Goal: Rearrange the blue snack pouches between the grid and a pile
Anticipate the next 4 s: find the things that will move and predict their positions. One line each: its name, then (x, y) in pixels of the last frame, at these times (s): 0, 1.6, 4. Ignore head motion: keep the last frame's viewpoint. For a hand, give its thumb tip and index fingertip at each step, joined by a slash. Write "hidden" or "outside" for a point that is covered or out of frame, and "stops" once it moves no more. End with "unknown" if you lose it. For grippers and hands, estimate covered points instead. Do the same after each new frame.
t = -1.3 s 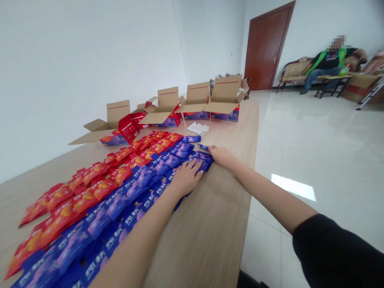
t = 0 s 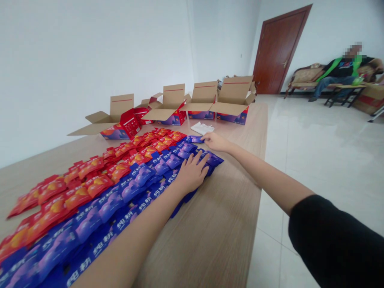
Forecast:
blue snack pouch: (194, 139) (189, 135) (197, 147)
left hand: (208, 168)/(209, 156) (199, 174)/(200, 161) unknown
right hand: (206, 142)/(199, 141) (191, 135)/(190, 135) (232, 156)/(241, 157)

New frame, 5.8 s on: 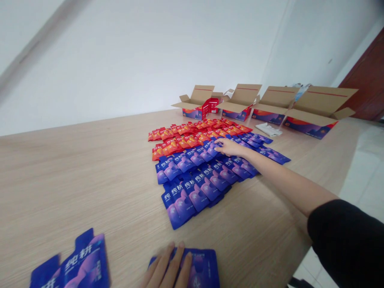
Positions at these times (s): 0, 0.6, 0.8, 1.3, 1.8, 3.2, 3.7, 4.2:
blue snack pouch: hidden hidden (192, 246) (193, 250) (188, 154) (179, 165) stops
right hand: (215, 149)/(214, 144) (223, 150)/(221, 147) (221, 172)/(215, 167) (212, 242)/(200, 242) (195, 151)/(188, 150) (190, 169)/(179, 163) (206, 220)/(195, 204) (209, 211)/(200, 210)

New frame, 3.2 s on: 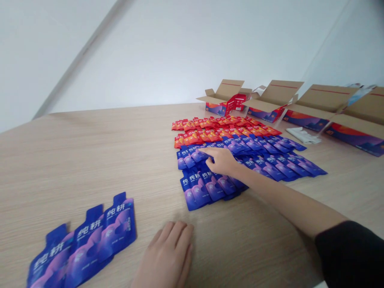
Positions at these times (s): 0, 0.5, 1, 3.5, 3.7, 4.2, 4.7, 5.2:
left hand: (185, 245)/(195, 234) (190, 241)/(196, 236) (188, 240)/(195, 238) (195, 244)/(193, 259) (195, 241)/(193, 256) (196, 241)/(194, 256) (194, 241)/(192, 258) (189, 225)/(196, 210)
right hand: (210, 160)/(199, 152) (219, 209)/(211, 193) (225, 201)/(215, 198) (225, 156)/(214, 151) (227, 155)/(216, 150) (217, 156)/(212, 155) (224, 156)/(217, 154) (234, 204)/(219, 177)

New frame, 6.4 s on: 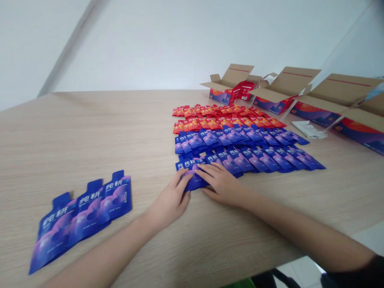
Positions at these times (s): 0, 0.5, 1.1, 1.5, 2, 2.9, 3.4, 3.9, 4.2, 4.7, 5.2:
blue snack pouch: (196, 176) (194, 174) (190, 179) (189, 183) (191, 189) (153, 192) (131, 193) (126, 193) stops
blue snack pouch: hidden hidden hidden (202, 171) (202, 171) (202, 171) (202, 171) (158, 173) (142, 182) (149, 180) (149, 180)
blue snack pouch: hidden hidden hidden hidden hidden hidden hidden (202, 172) (202, 172) (206, 173) (192, 170)
blue snack pouch: hidden hidden hidden hidden hidden hidden hidden (220, 171) (220, 171) (218, 169) (207, 169)
left hand: (187, 191)/(194, 174) (183, 188)/(192, 174) (181, 190)/(189, 182) (180, 188)/(183, 190) (173, 186)/(175, 189) (150, 192)/(154, 178) (123, 193)/(128, 178) (119, 196)/(125, 179) (116, 194)/(122, 178) (201, 186)/(204, 169) (198, 186)/(196, 170)
right hand: (203, 189)/(195, 172) (208, 181)/(198, 176) (196, 191)/(190, 175) (211, 190)/(196, 179) (196, 213)/(188, 187) (215, 178)/(212, 166) (224, 171)/(216, 162) (175, 188)/(162, 179) (144, 208)/(143, 189) (230, 185)/(220, 177) (213, 187)/(203, 174)

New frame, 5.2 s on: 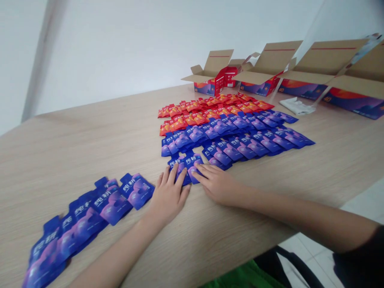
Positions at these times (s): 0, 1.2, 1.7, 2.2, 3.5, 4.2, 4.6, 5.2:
blue snack pouch: (179, 171) (170, 172) stops
blue snack pouch: (195, 167) (188, 169) (188, 169) (188, 169) (184, 169) stops
blue snack pouch: (217, 157) (217, 157) (217, 157) (217, 157) (196, 165) (199, 162) stops
left hand: (188, 186)/(186, 170) (188, 191)/(193, 174) unknown
right hand: (203, 184)/(192, 173) (218, 159)/(216, 156) (224, 162)/(217, 151) (223, 155)/(220, 158) (201, 173)/(194, 172) (216, 172)/(207, 163) (221, 173)/(207, 160) (217, 170)/(205, 161)

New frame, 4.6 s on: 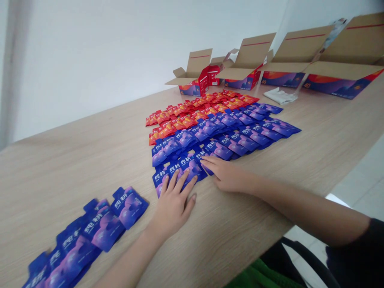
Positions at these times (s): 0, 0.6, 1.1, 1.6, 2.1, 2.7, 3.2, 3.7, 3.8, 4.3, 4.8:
blue snack pouch: hidden hidden hidden (228, 146) (217, 152) (141, 188) (128, 196) (119, 201) stops
left hand: (193, 196)/(196, 178) (193, 195)/(197, 178) (211, 180)/(212, 166) (211, 180)/(213, 167) (206, 191)/(210, 175) (108, 249)/(107, 221) (110, 252)/(107, 227) (199, 195)/(209, 182) (214, 175)/(221, 168) (225, 154)/(232, 148) (234, 141)/(237, 141)
right hand: (215, 174)/(200, 163) (211, 172)/(197, 165) (223, 159)/(215, 153) (221, 158)/(216, 155) (222, 155)/(215, 153) (161, 189)/(150, 190) unknown

